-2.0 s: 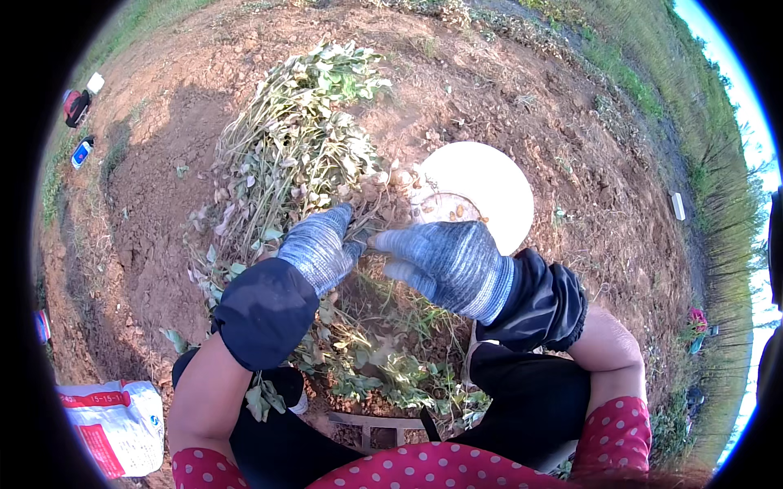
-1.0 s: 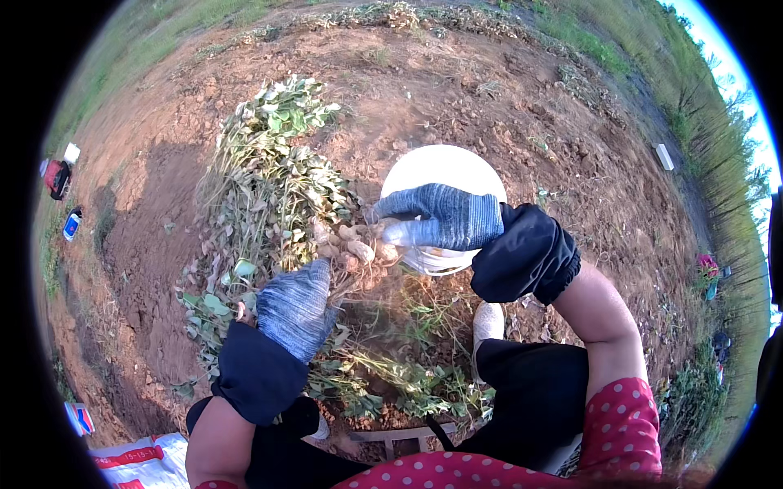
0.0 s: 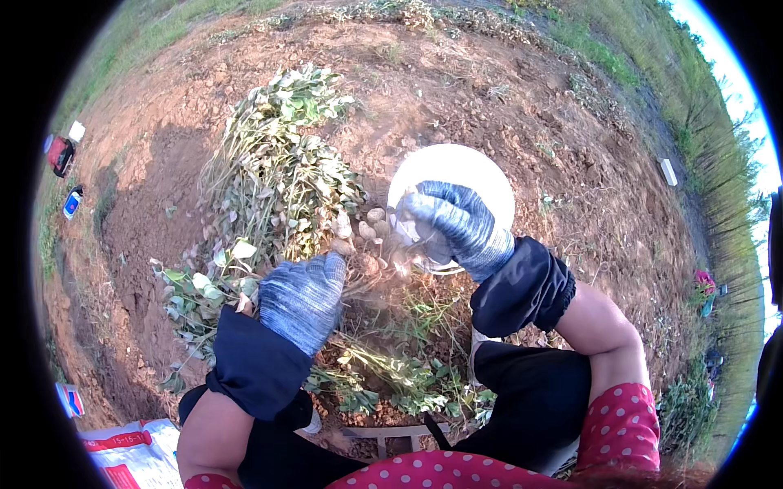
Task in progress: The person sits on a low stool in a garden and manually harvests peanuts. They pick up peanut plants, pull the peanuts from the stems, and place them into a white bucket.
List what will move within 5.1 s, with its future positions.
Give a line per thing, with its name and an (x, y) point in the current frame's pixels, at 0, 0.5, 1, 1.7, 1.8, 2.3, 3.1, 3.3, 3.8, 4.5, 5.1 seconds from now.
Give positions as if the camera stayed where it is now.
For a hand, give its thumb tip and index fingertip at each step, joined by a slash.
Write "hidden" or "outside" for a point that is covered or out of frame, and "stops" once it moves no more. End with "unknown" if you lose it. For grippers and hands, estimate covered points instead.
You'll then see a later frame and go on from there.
leafy peanut plant with pods: (316, 276) (333, 305) (332, 303) (330, 311) (326, 309) (338, 315) (320, 290) (330, 305) (316, 290) (312, 299) (326, 302)
left hand: (323, 300)/(325, 269) (341, 322)/(357, 292) (342, 320)/(353, 295) (342, 325)/(353, 300) (336, 320)/(347, 296) (349, 332)/(365, 310) (347, 295)/(329, 265) (351, 309)/(341, 288) (318, 273)/(330, 252) (306, 271)/(314, 252) (330, 283)/(337, 260)
right hand: (424, 209)/(407, 207) (393, 272)/(375, 271) (400, 206)/(397, 207) (399, 283)/(383, 272) (389, 254)/(385, 252) (384, 292)/(385, 287) (404, 270)/(379, 242) (396, 264)/(381, 241) (422, 209)/(397, 209) (464, 187)/(465, 169) (391, 257)/(377, 243)

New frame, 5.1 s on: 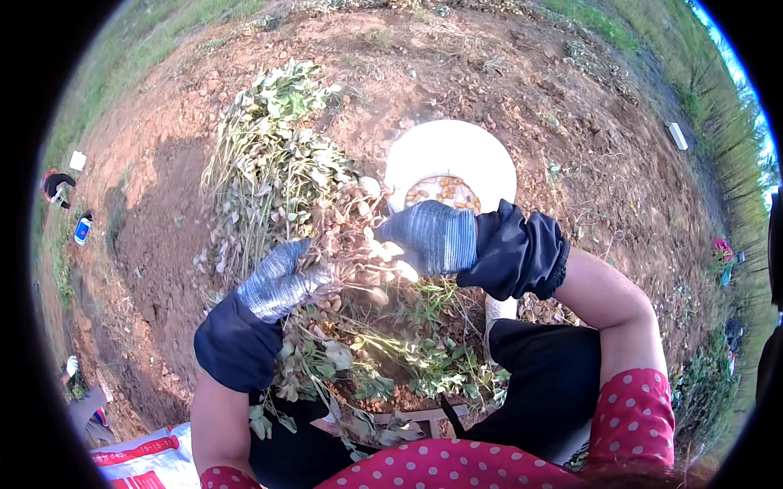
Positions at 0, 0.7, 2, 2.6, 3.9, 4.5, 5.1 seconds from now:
leafy peanut plant with pods: (324, 291) (324, 288) (315, 297) (310, 298) (319, 300) (315, 298) (302, 301)
left hand: (325, 271)/(333, 248) (326, 262)/(329, 240) (311, 259)/(326, 244) (310, 255)/(323, 245) (319, 248)/(335, 245) (307, 252)/(331, 243) (281, 236)/(318, 244)
right hand: (388, 240)/(374, 227) (355, 256)/(354, 229) (414, 203)/(399, 178) (448, 165)/(436, 165) (371, 231)/(365, 206) (405, 187)/(394, 196) (399, 231)/(372, 231)

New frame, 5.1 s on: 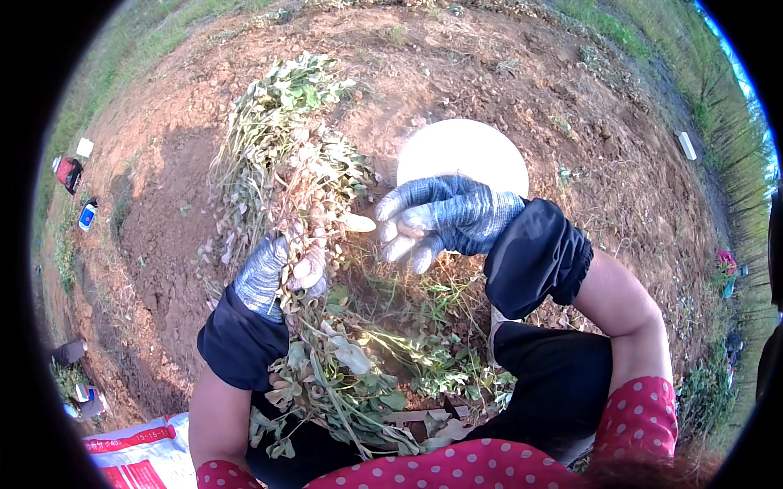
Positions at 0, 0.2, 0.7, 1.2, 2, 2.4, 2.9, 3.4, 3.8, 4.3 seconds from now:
leafy peanut plant with pods: (312, 293) (312, 291) (331, 304) (322, 299) (323, 302) (343, 307) (349, 314) (335, 320) (345, 320) (354, 320)
left hand: (295, 227)/(331, 237) (300, 227)/(330, 233) (334, 247)/(350, 252) (321, 240)/(350, 239) (305, 261)/(354, 273) (344, 298)/(373, 278) (354, 310)/(377, 297) (335, 314)/(359, 279) (360, 300)/(377, 259) (361, 284)/(381, 260)
right hand: (416, 227)/(388, 226) (409, 269)/(395, 246) (418, 205)/(410, 222) (369, 239)/(369, 206) (412, 223)/(396, 218) (389, 245)/(389, 236) (407, 264)/(407, 257) (474, 139)/(473, 119) (429, 238)/(395, 220) (426, 210)/(404, 211)

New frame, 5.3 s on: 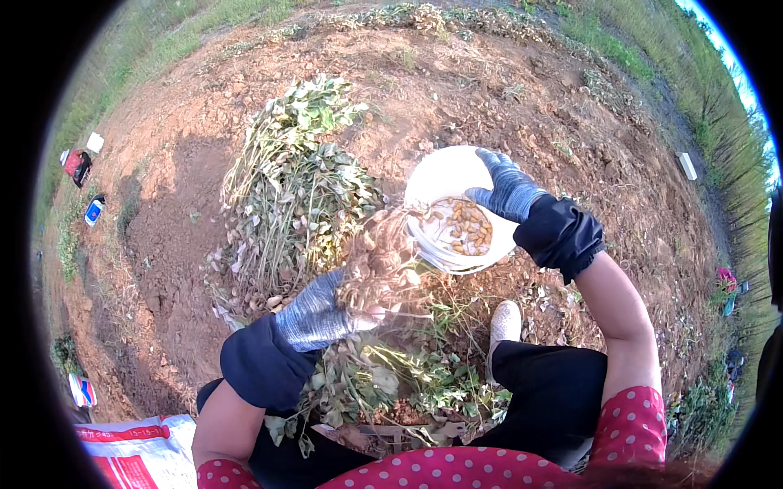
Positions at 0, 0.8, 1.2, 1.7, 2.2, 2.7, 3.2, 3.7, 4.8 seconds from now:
leafy peanut plant with pods: (355, 318) (333, 284) (560, 206) hidden hidden hidden hidden hidden hidden
leafy peanut plant with pods: hidden hidden (343, 366) (343, 366) (352, 351) (392, 310) (332, 363) (333, 367) (344, 375)
left hand: (373, 305)/(385, 272) (304, 211)/(350, 209) (279, 205)/(309, 187) (223, 218)/(250, 201) (212, 218)/(235, 200) (348, 293)/(346, 269) (340, 286)/(350, 276) (332, 298)/(345, 290) (329, 317)/(358, 329)
right hand: (463, 184)/(473, 151) (351, 251)/(359, 196) (580, 132)/(582, 95) (696, 299)/(698, 287) (358, 335)/(374, 310) (393, 289)/(405, 270) (381, 325)/(385, 304) (344, 329)/(350, 307) (380, 270)/(370, 266)

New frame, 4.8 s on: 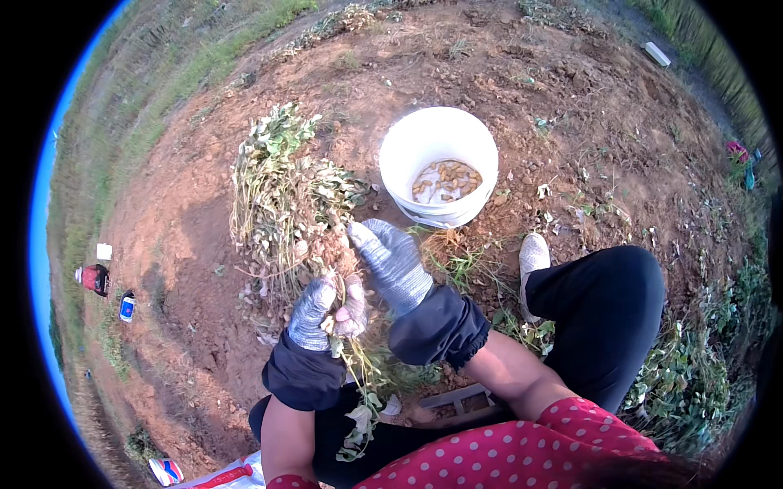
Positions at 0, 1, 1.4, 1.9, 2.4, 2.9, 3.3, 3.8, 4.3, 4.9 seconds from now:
leafy peanut plant with pods: (343, 324) (351, 339) (348, 336) (336, 320) (328, 321) (302, 317) (297, 323) (312, 318) (268, 315) (240, 328)
left hand: (324, 283)/(355, 287) (322, 313)/(359, 311) (343, 305)/(362, 291) (347, 268)/(360, 274) (342, 265)/(345, 258) (351, 272)/(346, 256) (302, 256)/(320, 255) (299, 254)/(311, 249) (251, 252)/(259, 243) (299, 268)/(283, 241)
right hand: (354, 231)/(351, 233) (385, 229)/(363, 246) (423, 173)/(420, 186) (343, 242)/(319, 216) (392, 186)/(365, 198) (340, 264)/(332, 237) (378, 156)/(382, 142) (323, 288)/(320, 274) (357, 264)/(357, 263) (308, 268)/(285, 248)

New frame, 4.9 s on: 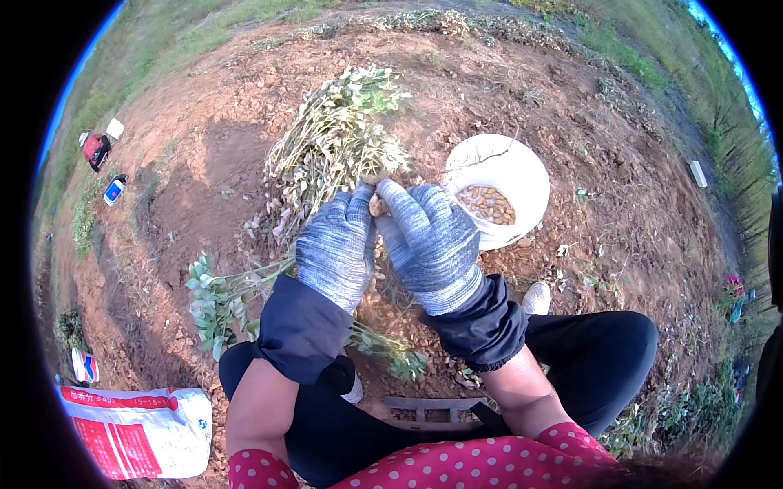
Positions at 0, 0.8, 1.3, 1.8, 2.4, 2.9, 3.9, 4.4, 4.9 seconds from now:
leafy peanut plant with pods: (300, 251) (305, 261) (161, 292) hidden hidden hidden hidden hidden hidden
small peanut plant with pods: (373, 342) (373, 342) (373, 342) (352, 320) (332, 289) (326, 258) (410, 316) stops
left hand: (366, 220)/(362, 187) (377, 237)/(386, 193) (164, 211)/(150, 197) (189, 265)/(173, 259) (197, 224)/(200, 225) (309, 217)/(314, 204) (375, 241)/(393, 254) (374, 263)/(395, 258) (379, 255)/(403, 268)
right hand: (390, 223)/(385, 192) (400, 259)/(389, 245) (479, 186)/(482, 167) (365, 338)/(373, 313) (358, 309)/(360, 285) (348, 309)/(344, 271) (449, 231)/(427, 226) (444, 233)/(432, 246) (436, 238)/(417, 232)

